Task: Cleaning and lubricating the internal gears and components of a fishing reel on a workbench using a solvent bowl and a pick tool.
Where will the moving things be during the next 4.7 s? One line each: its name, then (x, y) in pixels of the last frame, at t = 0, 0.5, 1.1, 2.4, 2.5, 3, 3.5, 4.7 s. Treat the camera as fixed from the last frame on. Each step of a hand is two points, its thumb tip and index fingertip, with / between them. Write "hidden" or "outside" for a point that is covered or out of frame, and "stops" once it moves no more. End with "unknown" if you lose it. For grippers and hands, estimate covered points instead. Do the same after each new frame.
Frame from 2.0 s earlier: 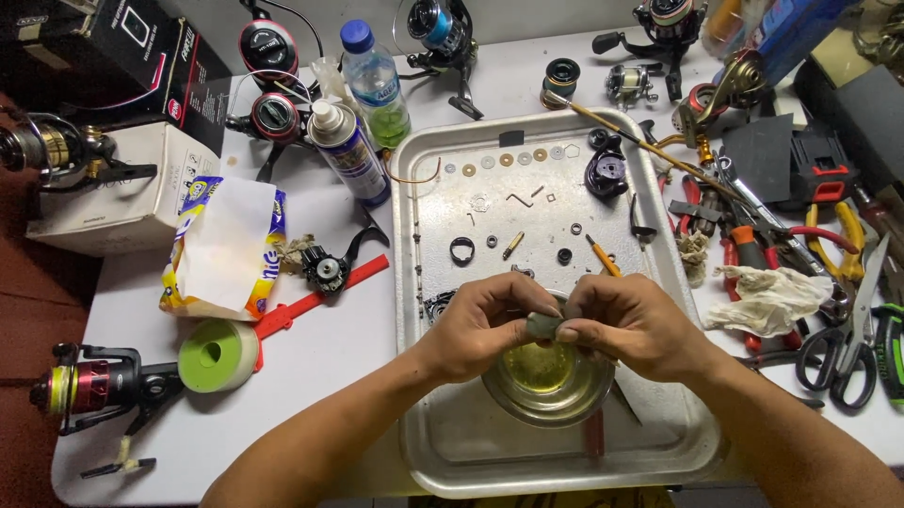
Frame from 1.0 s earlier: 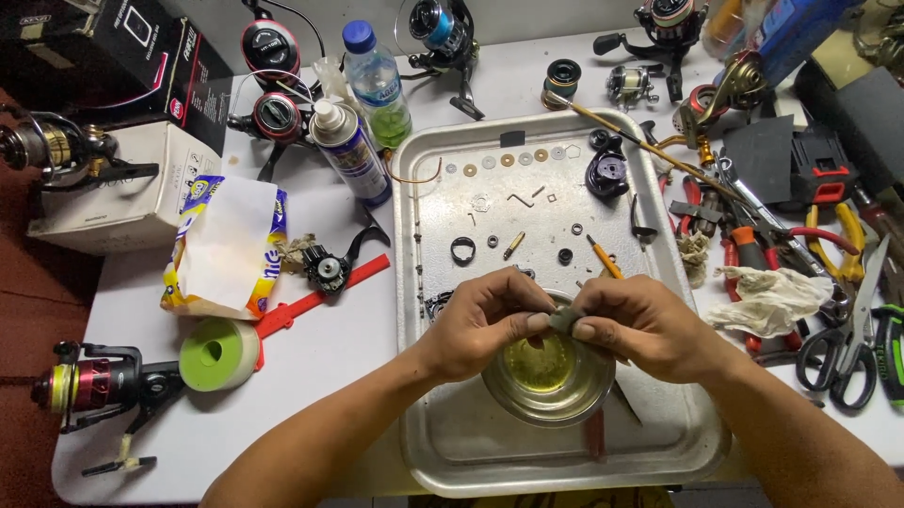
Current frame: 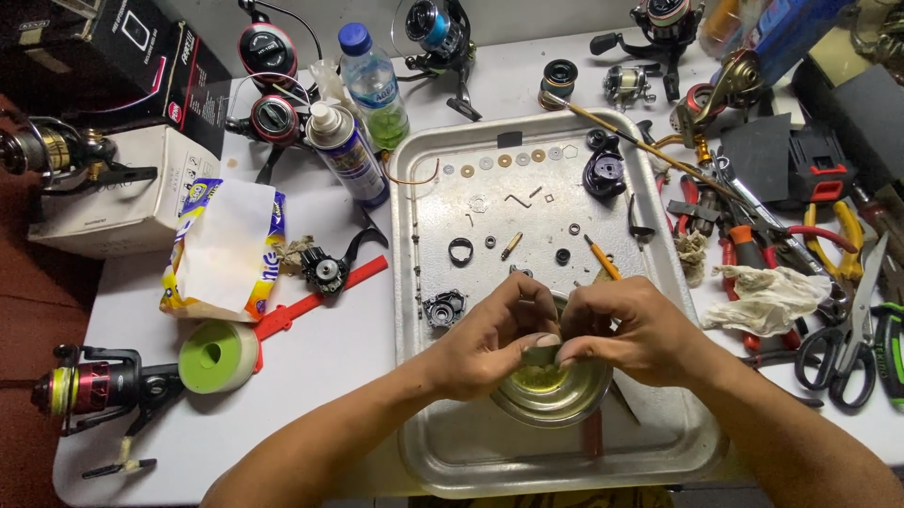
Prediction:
small gray sandpaper piece: (541, 354) (556, 351) (556, 335) (545, 340) (550, 340) (559, 311) (556, 335) (552, 337)
left hand: (547, 343)/(554, 314) (552, 344)/(559, 321) (545, 337)/(548, 313) (542, 320)/(547, 296) (542, 322)/(548, 298) (527, 302)/(533, 283) (542, 326)/(548, 302) (543, 323)/(545, 289)
right hand: (555, 357)/(561, 339) (558, 359)/(567, 339) (560, 340)/(555, 320) (554, 332)/(560, 344) (556, 332)/(562, 344) (576, 308)/(556, 310) (560, 335)/(560, 328) (554, 340)/(551, 327)

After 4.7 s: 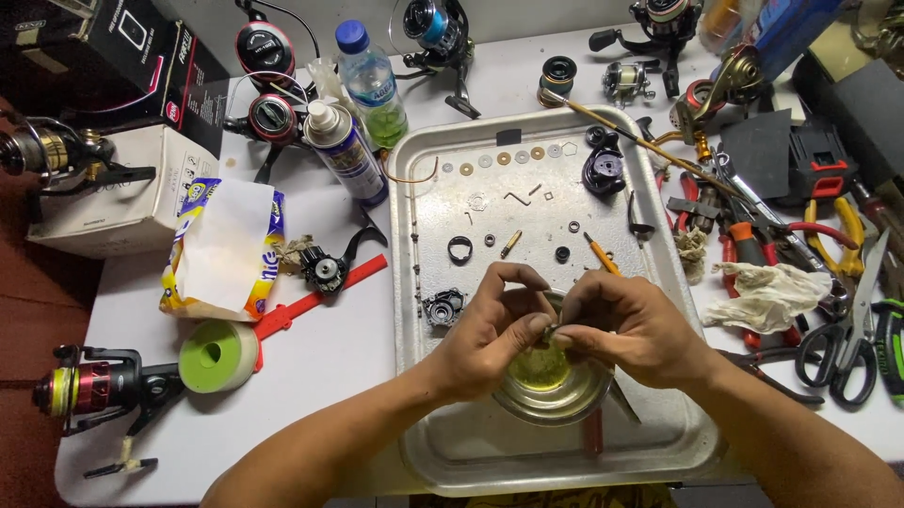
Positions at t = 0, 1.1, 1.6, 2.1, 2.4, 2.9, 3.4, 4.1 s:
left hand: (542, 320)/(544, 286) (548, 329)/(556, 305) (552, 336)/(559, 308) (550, 343)/(555, 315) (551, 342)/(553, 306) stops
right hand: (553, 337)/(551, 325) (560, 349)/(554, 342) (562, 344)/(553, 349) (575, 346)/(567, 349) (561, 355)/(560, 341) (562, 362)/(572, 354) (559, 362)/(585, 353) (562, 361)/(565, 351)

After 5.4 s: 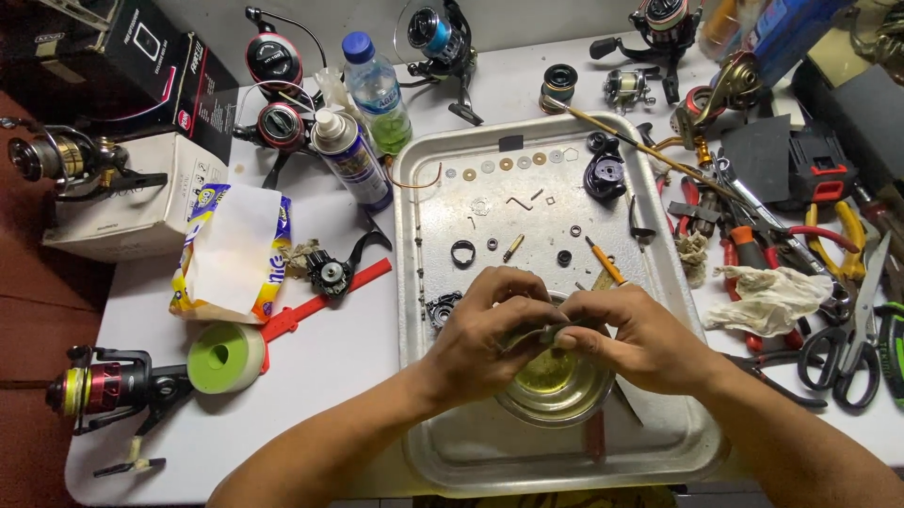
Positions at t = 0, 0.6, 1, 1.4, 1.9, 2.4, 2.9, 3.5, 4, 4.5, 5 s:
small gray sandpaper piece: (552, 334) (552, 335) (542, 333) (552, 327) (544, 335) (551, 331) (555, 331) (553, 338) (591, 283) (575, 302) (568, 320)
right hand: (557, 332)/(543, 338) (556, 330)/(541, 337) (548, 336)/(545, 341) (554, 328)/(548, 341) (547, 338)/(545, 340) (554, 335)/(542, 342) (559, 335)/(547, 345) (559, 339)/(570, 350) (604, 292)/(604, 309) (583, 312)/(583, 321) (570, 321)/(574, 336)

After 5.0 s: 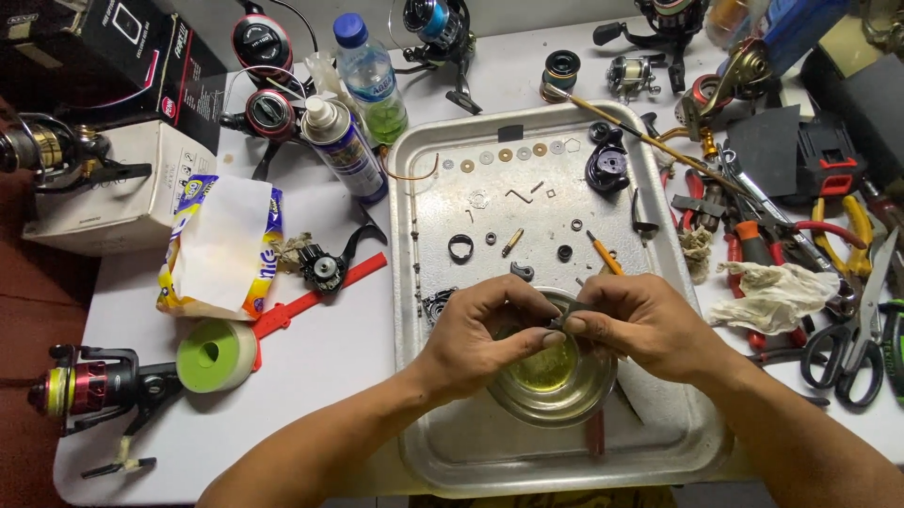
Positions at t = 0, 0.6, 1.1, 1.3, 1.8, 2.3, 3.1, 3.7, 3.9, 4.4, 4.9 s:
small gray sandpaper piece: (569, 317) (588, 299) (567, 332) (562, 337) (575, 330) (556, 347) (569, 330) (602, 271) (575, 318) (560, 338) (583, 325)
left hand: (558, 337)/(558, 312) (546, 329)/(545, 302) (552, 344)/(557, 330) (553, 343)/(558, 329) (552, 334)/(562, 306) (557, 354)/(565, 341) (549, 329)/(556, 315) (552, 339)/(559, 325) (546, 331)/(553, 314) (546, 339)/(558, 333) (550, 334)/(561, 322)
right hand: (570, 318)/(574, 334) (594, 297)/(580, 342) (567, 328)/(589, 349) (558, 342)/(584, 363) (576, 328)/(588, 356) (558, 353)/(582, 355) (565, 335)/(582, 354) (606, 272)/(608, 306) (581, 312)/(587, 342) (563, 337)/(584, 352) (587, 325)/(597, 348)

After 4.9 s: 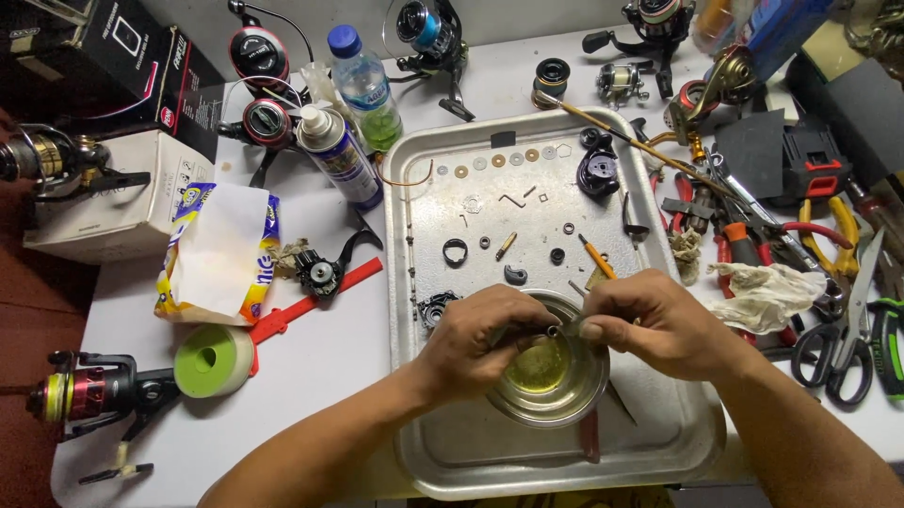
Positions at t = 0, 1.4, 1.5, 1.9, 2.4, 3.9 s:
small gray sandpaper piece: (573, 326) (557, 330) (552, 337) (570, 297) (557, 335) (560, 333)
right hand: (577, 326)/(587, 348) (559, 331)/(577, 346) (554, 340)/(571, 353) (573, 302)/(584, 325) (557, 339)/(580, 354) (563, 344)/(578, 339)

